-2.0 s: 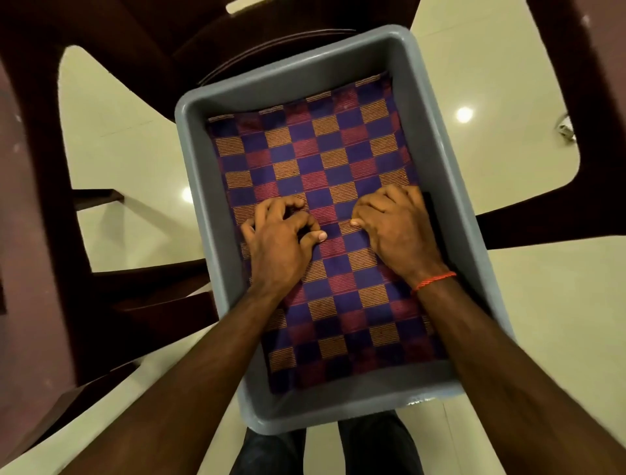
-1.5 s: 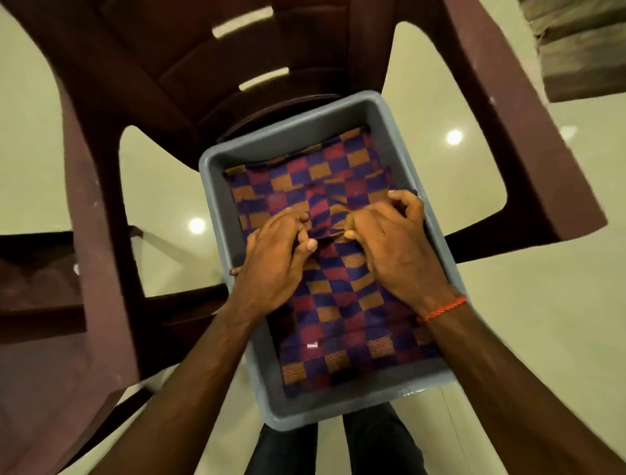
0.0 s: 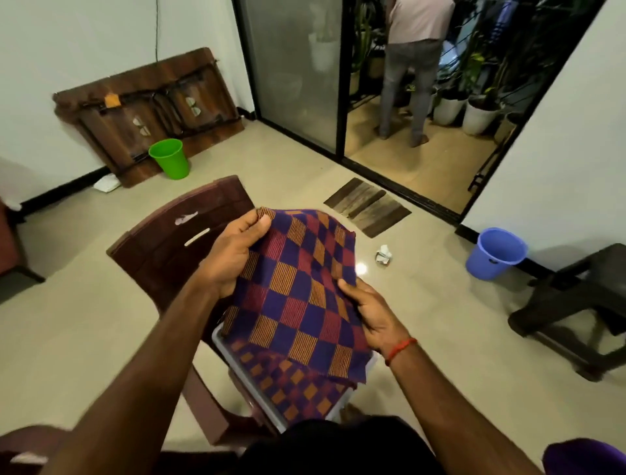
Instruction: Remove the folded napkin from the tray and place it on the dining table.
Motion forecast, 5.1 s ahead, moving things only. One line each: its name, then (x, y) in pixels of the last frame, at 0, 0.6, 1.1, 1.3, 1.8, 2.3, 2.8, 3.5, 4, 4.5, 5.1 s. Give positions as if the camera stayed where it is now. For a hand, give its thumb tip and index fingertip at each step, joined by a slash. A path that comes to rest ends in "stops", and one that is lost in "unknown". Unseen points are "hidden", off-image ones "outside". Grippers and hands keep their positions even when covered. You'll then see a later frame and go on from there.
purple and orange checkered napkin: (296, 289) (435, 299) (568, 302) (609, 309) outside outside outside outside outside outside outside
left hand: (269, 219)/(284, 221) (398, 266)/(398, 243) (502, 237)/(509, 230) (540, 230)/(559, 239) outside outside outside outside outside outside outside
right hand: (335, 284)/(325, 275) (496, 306)/(499, 287) outside outside outside outside outside outside outside outside unknown

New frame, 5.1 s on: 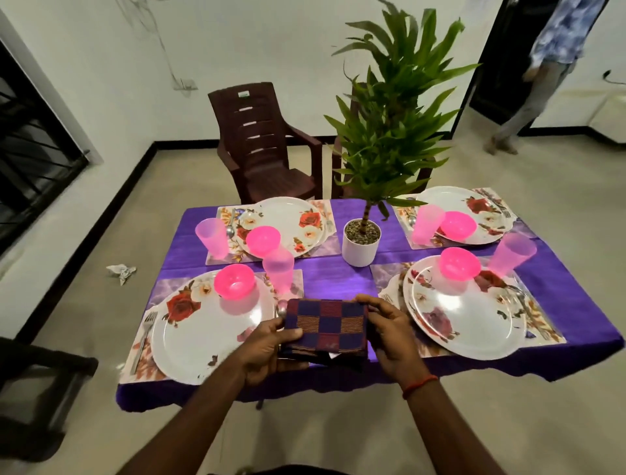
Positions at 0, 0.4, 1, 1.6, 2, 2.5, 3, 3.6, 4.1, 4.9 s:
purple and orange checkered napkin: (326, 328) (334, 319) (343, 289) (337, 273) (333, 270) (329, 271) (328, 270) (320, 264) (337, 265) hidden
left hand: (303, 334)/(307, 323) (312, 324)/(313, 313) (324, 303)/(323, 288) (321, 297)/(319, 288) (318, 291)/(317, 281) (329, 291)/(317, 279) (335, 292)/(319, 274) (325, 284)/(311, 264) (300, 307)/(274, 302) outside
right hand: (360, 312)/(355, 300) (352, 326)/(367, 299) (358, 311)/(359, 301) (356, 291)/(357, 278) (350, 286)/(351, 276) (347, 287)/(344, 274) (344, 286)/(347, 273) (328, 285)/(325, 278) (299, 309)/(284, 290) outside

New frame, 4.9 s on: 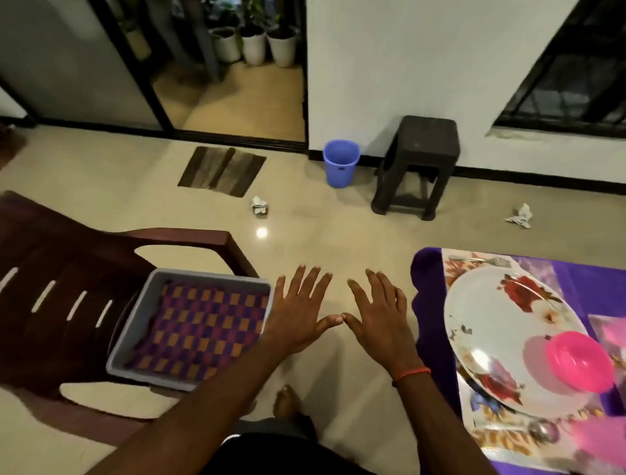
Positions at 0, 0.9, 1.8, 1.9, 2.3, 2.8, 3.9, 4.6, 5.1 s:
purple and orange checkered napkin: (203, 331) (203, 331) (203, 331) (205, 328) (201, 324) (182, 312) (158, 305) (142, 242) (242, 218)
left hand: (342, 315)/(327, 273) (204, 322)/(185, 317) (205, 333)/(199, 330) (204, 332)/(199, 331) (203, 331)/(199, 330) (182, 325)/(183, 328) (167, 301)/(170, 296) (155, 215)/(166, 207) (208, 174)/(225, 178)
right hand: (343, 314)/(353, 282) (214, 314)/(213, 297) (215, 308)/(212, 307) (213, 307)/(212, 307) (209, 303)/(205, 304) (190, 296)/(192, 297) (169, 279)/(160, 278) (217, 247)/(226, 260) (303, 211)/(297, 207)

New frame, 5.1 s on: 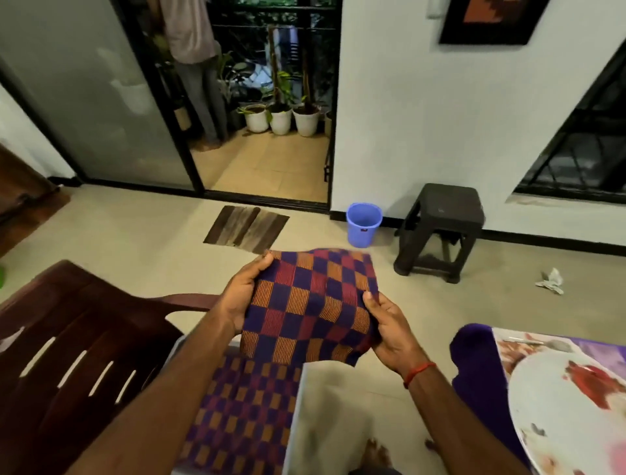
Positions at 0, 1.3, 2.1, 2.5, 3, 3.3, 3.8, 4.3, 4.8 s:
purple and orange checkered napkin: (310, 307) (456, 269) (461, 180) (479, 185) (528, 187) (552, 188) (592, 199) outside outside
left hand: (275, 259)/(289, 262) (419, 241)/(422, 228) (435, 151)/(444, 147) (463, 157)/(466, 164) (521, 154)/(517, 168) (538, 163)/(539, 172) (590, 155)/(596, 183) outside outside
right hand: (363, 295)/(354, 289) (498, 264)/(496, 254) (513, 180)/(512, 171) (529, 190)/(532, 182) (579, 198)/(582, 193) (623, 199)/(592, 199) outside outside outside

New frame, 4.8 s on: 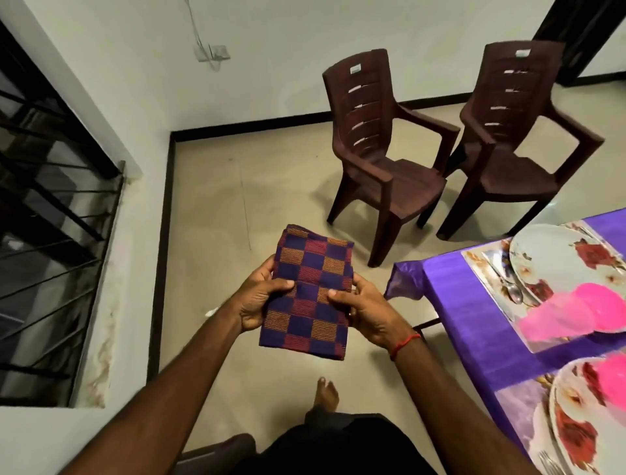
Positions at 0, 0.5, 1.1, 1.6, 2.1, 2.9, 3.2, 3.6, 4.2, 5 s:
purple and orange checkered napkin: (309, 293) (316, 225) (329, 165) (370, 170) (441, 192) (492, 286) (494, 304) (507, 324) (512, 332) (537, 342)
left hand: (297, 285)/(296, 259) (299, 223)/(302, 206) (317, 147)/(325, 144) (358, 169)/(371, 164) (436, 183)/(442, 186) (491, 286)/(496, 287) (489, 301)/(495, 303) (498, 310)/(504, 309) (499, 311)/(501, 309) outside
right hand: (327, 293)/(329, 276) (338, 225)/(337, 214) (358, 170)/(353, 164) (399, 186)/(405, 174) (454, 221)/(470, 221) (473, 328)/(491, 333) (473, 341)/(488, 350) (486, 355)/(498, 367) (491, 365)/(500, 379) outside

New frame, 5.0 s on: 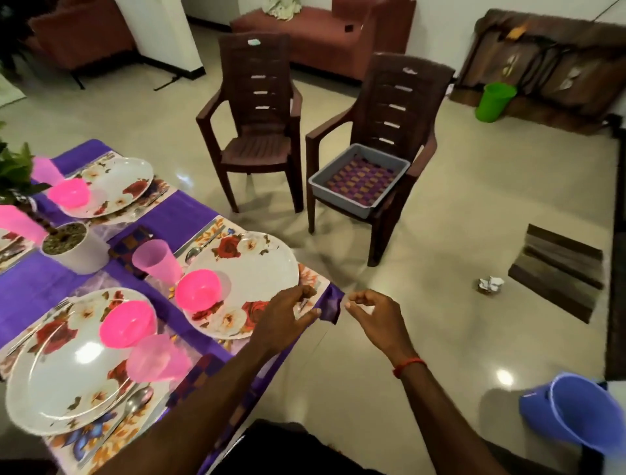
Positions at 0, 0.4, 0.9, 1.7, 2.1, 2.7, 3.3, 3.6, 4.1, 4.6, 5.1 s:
purple and orange checkered napkin: (360, 180) (360, 180) (360, 180) (360, 180) (360, 180) (360, 180) (363, 184) (364, 182) (366, 163) (369, 133) (379, 103)
left hand: (318, 308)/(313, 293) (365, 257)/(360, 245) (392, 194)/(385, 185) (399, 142)/(389, 140) (385, 124)/(380, 127) (367, 151)/(364, 150) (358, 182)/(358, 181) (358, 181)/(358, 181) (361, 160)/(360, 162) (367, 134)/(367, 132) (392, 92)/(396, 95)
right hand: (346, 304)/(349, 301) (389, 267)/(391, 265) (408, 202)/(414, 187) (406, 150)/(407, 142) (390, 135)/(393, 131) (371, 154)/(377, 154) (370, 188)/(371, 188) (371, 183)/(371, 184) (374, 164)/(374, 166) (378, 126)/(376, 129) (407, 107)/(417, 94)

